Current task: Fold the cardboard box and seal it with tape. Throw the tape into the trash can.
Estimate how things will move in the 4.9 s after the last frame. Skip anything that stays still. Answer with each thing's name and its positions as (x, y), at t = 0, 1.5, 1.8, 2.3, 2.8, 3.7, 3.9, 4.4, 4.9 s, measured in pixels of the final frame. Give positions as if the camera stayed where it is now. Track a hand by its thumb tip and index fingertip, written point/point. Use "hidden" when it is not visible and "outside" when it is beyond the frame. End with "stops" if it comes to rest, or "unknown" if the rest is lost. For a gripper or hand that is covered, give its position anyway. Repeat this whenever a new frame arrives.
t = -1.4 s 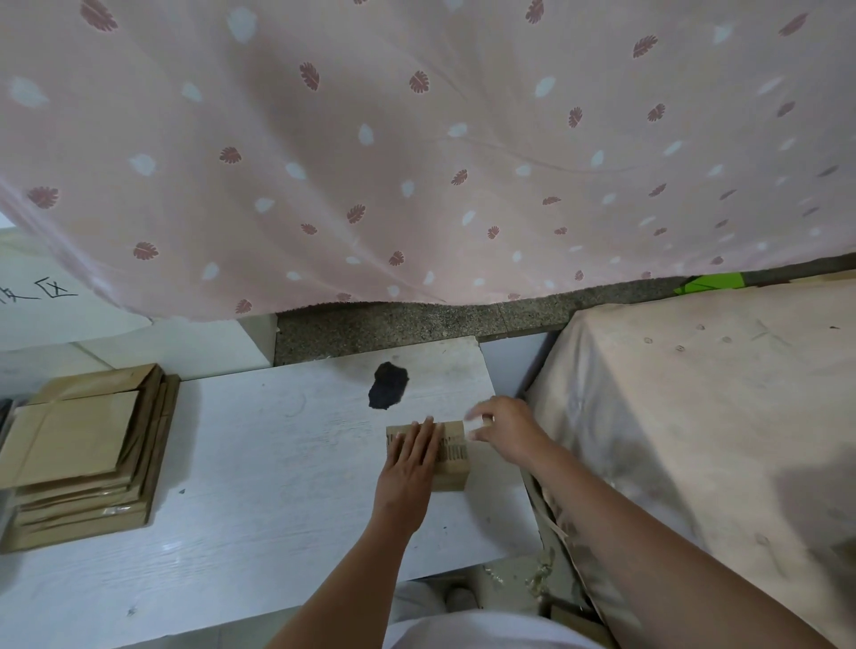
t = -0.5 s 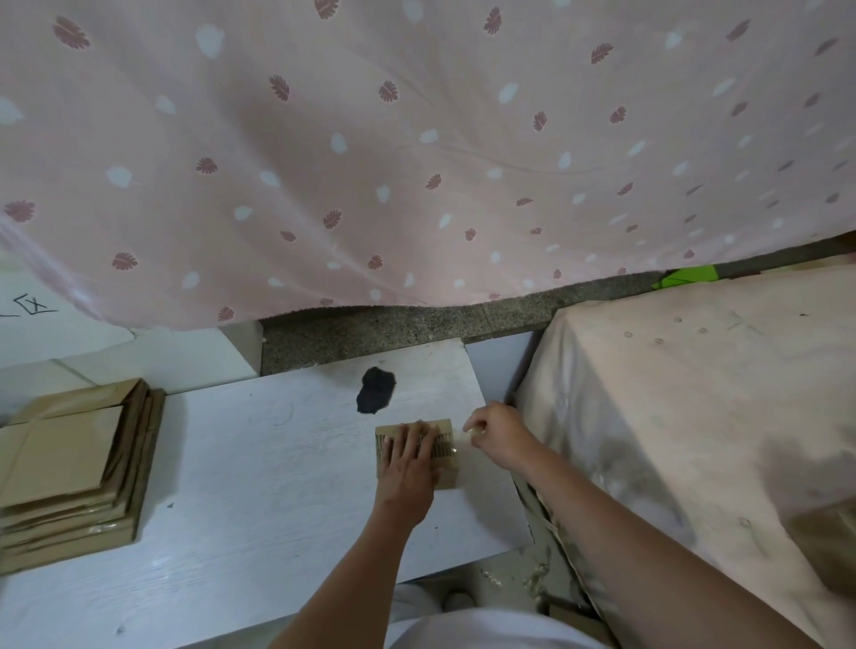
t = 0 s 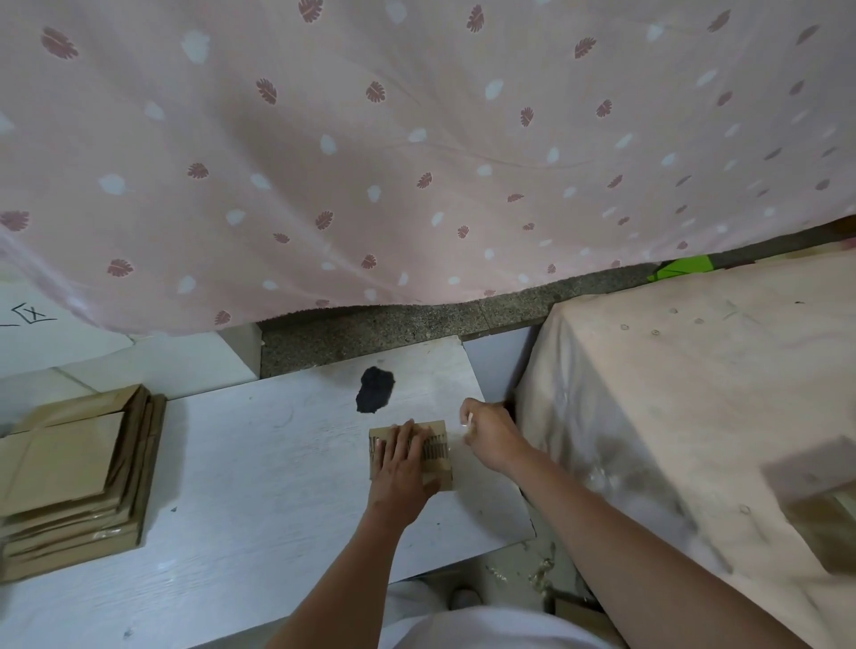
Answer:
strip of clear packing tape: (467, 424) (465, 449) (466, 448) (464, 445) (390, 409) outside outside outside outside
left hand: (439, 474)/(423, 424) (419, 468)/(406, 428) (419, 467)/(407, 425) (419, 462)/(409, 423) (346, 456)/(325, 429) outside outside outside outside
right hand: (471, 436)/(465, 429) (475, 457)/(470, 447) (466, 460)/(476, 452) (454, 449)/(484, 447) (388, 419)/(385, 405) outside outside outside outside

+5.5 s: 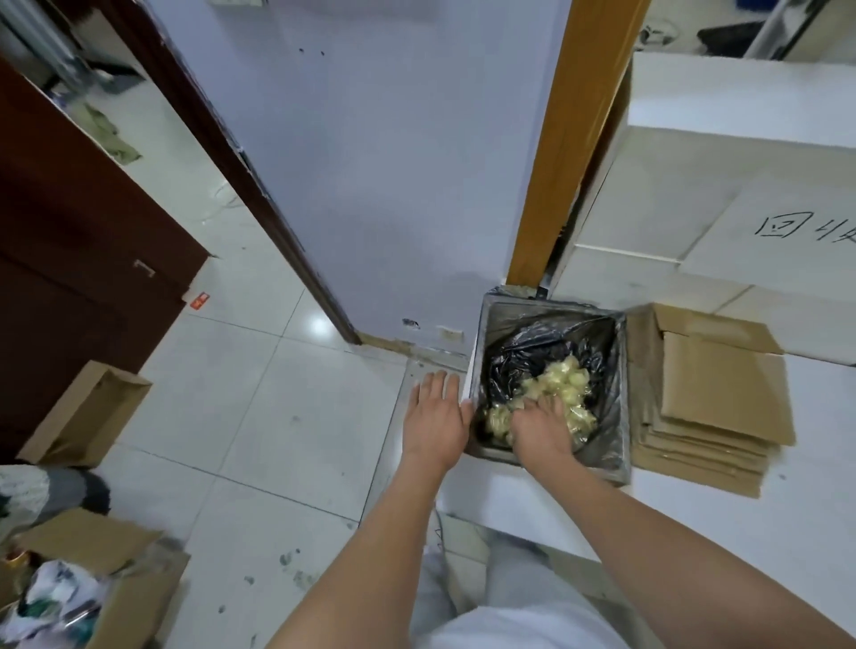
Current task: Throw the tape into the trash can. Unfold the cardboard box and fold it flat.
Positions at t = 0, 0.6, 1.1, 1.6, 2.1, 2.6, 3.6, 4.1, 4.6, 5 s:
left hand: (464, 395)/(453, 372) (601, 414)/(594, 381) (838, 482)/(804, 449) outside outside outside outside outside outside outside
right hand: (527, 441)/(520, 432) (630, 437)/(672, 416) outside outside outside outside outside outside outside outside

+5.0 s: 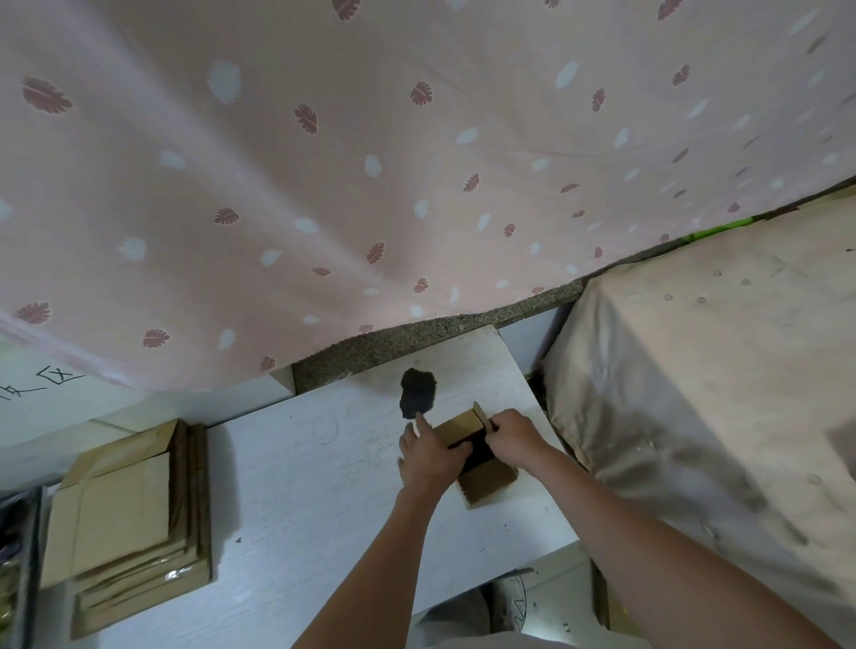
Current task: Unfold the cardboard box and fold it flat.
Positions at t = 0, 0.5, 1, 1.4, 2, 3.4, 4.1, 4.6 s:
small brown cardboard box: (475, 456) (478, 451) (480, 454) (482, 458) (488, 428) (512, 430) (511, 447) (497, 447)
left hand: (467, 441)/(418, 413) (459, 446)/(449, 457) (442, 445)/(441, 454) (432, 424)/(441, 445) (475, 452)/(455, 404) (491, 462)/(483, 447) (472, 495)/(438, 489) (515, 479)/(495, 432)
right hand: (493, 439)/(493, 445) (465, 430)/(518, 395) (504, 428)/(509, 414) (511, 411)/(497, 428) (549, 380)/(524, 397) (555, 435)/(558, 414) (550, 444)/(543, 417) (528, 446)/(523, 408)

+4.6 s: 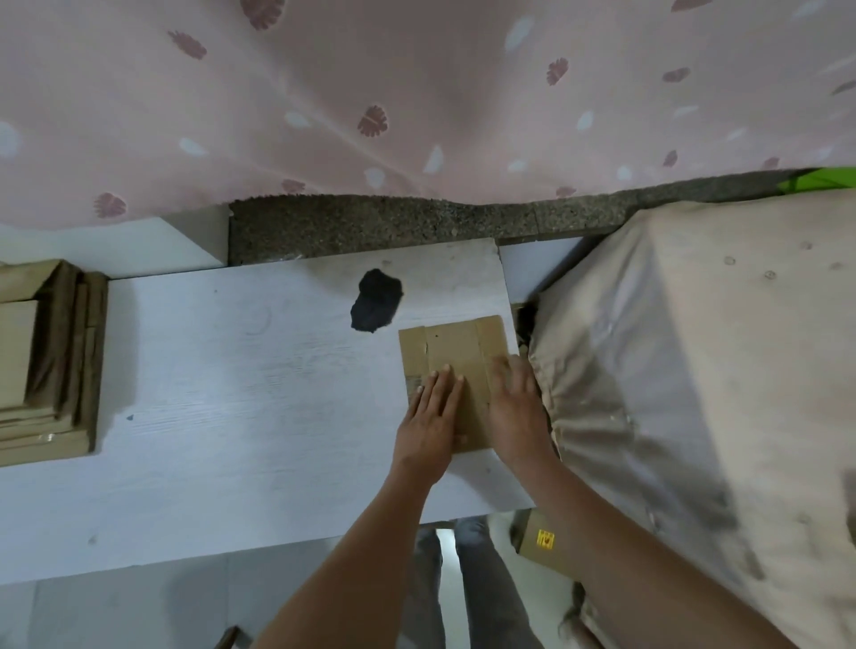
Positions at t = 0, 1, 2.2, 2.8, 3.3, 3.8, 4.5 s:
small brown cardboard box: (456, 384) (458, 414) (221, 599) outside outside outside outside
left hand: (462, 430)/(455, 373) (433, 423)/(409, 411) outside outside outside outside outside
right hand: (489, 399)/(498, 354) (484, 407)/(498, 400) (257, 556)/(251, 516) (70, 603)/(79, 552) outside outside outside

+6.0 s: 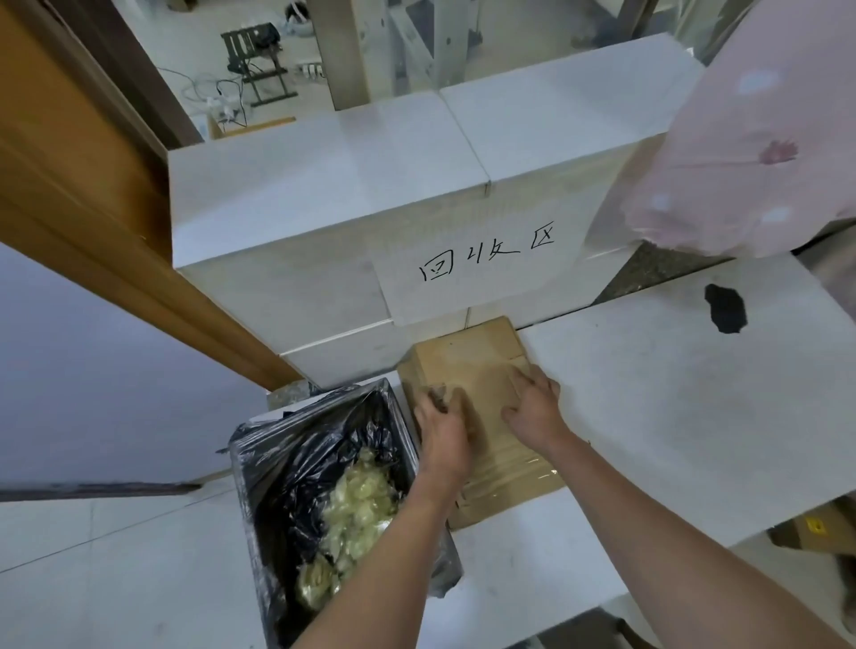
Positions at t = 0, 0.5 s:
left hand: (470, 413)/(449, 382) (489, 427)/(460, 385)
right hand: (505, 409)/(511, 365) (488, 418)/(493, 375)

